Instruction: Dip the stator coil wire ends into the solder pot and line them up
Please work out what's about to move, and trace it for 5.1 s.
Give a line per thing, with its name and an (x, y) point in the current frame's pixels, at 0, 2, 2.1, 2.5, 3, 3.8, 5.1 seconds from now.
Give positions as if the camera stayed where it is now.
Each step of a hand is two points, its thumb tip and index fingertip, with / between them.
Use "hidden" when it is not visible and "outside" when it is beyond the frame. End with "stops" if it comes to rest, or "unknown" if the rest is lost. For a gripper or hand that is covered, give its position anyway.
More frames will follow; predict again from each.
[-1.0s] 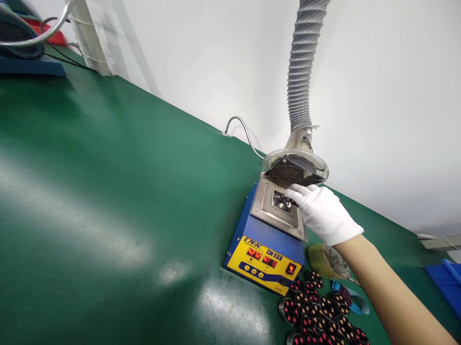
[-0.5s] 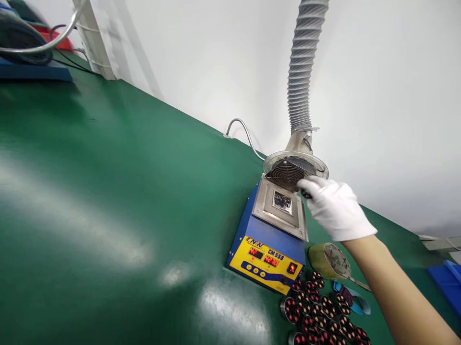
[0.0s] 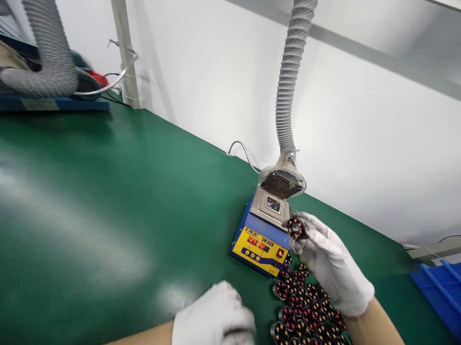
stator coil with copper windings: (279, 334) (279, 341) (281, 335) (354, 288) (342, 278) (355, 302) (352, 286)
left hand: (249, 332)/(248, 334) outside outside/(280, 337) (324, 283)/(338, 284) (319, 285)/(343, 255) (340, 296)/(353, 295) (331, 276)/(344, 268)

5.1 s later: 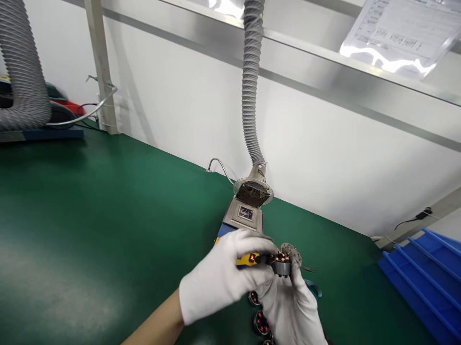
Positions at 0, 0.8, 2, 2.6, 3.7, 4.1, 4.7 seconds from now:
stator coil with copper windings: (281, 264) (284, 266) (258, 265) (264, 263) (272, 273) (268, 288) (282, 277)
left hand: (268, 259)/(277, 251) (268, 256)/(281, 248) (240, 242)/(256, 238) (241, 242)/(255, 240) (269, 257)/(272, 257) (279, 253)/(282, 253) (271, 252)/(265, 235)
right hand: (295, 260)/(278, 250) (298, 265)/(285, 256) (271, 267)/(265, 255) (270, 271)/(262, 250) (265, 273)/(272, 253) (260, 281)/(274, 279) (278, 280)/(291, 266)

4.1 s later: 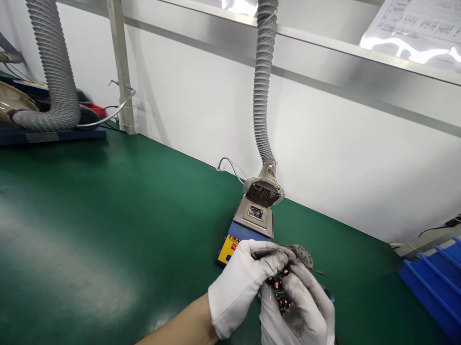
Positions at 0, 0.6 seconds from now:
stator coil with copper windings: (281, 287) (294, 277)
left hand: (293, 253)/(296, 254) (285, 252)/(278, 235)
right hand: (272, 280)/(287, 278) (290, 281)/(304, 267)

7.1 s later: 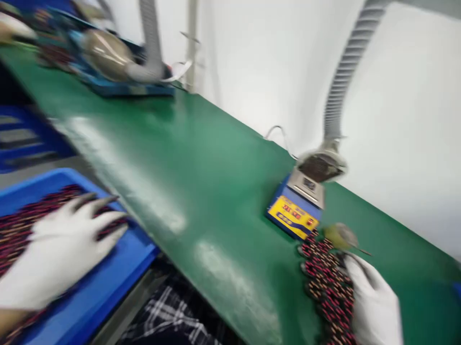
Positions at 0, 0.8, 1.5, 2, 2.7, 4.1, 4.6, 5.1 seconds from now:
stator coil with red windings: (305, 250) (335, 228) (339, 229) (342, 221) (331, 226) (343, 219) (334, 219) (343, 216)
left hand: (126, 221)/(131, 219) (351, 219)/(360, 209) (387, 223)/(383, 217) (362, 215)/(378, 205) (362, 225)/(366, 214) (355, 187)/(362, 187) (374, 197)/(366, 199) (366, 194)/(375, 192)
right hand: (344, 261)/(340, 259) (341, 227)/(340, 226) (402, 224)/(393, 221) (391, 209)/(369, 195) (370, 222)/(373, 217) (391, 212)/(360, 198) (375, 210)/(353, 199) (362, 210)/(370, 204)

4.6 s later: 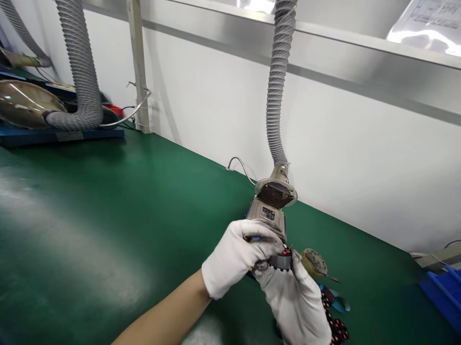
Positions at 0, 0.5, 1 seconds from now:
left hand: (286, 244)/(282, 246) (279, 242)/(282, 242) (272, 223)/(274, 225)
right hand: (297, 252)/(281, 240) (286, 256)/(297, 242) (270, 259)/(287, 264)

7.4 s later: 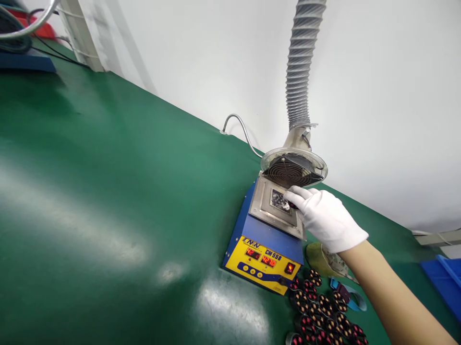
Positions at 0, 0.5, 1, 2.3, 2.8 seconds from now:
stator coil with red windings: (290, 199) (329, 180) (345, 263) outside hidden
right hand: (304, 203)/(286, 195) (316, 181)/(324, 171) (368, 254)/(330, 237) unknown

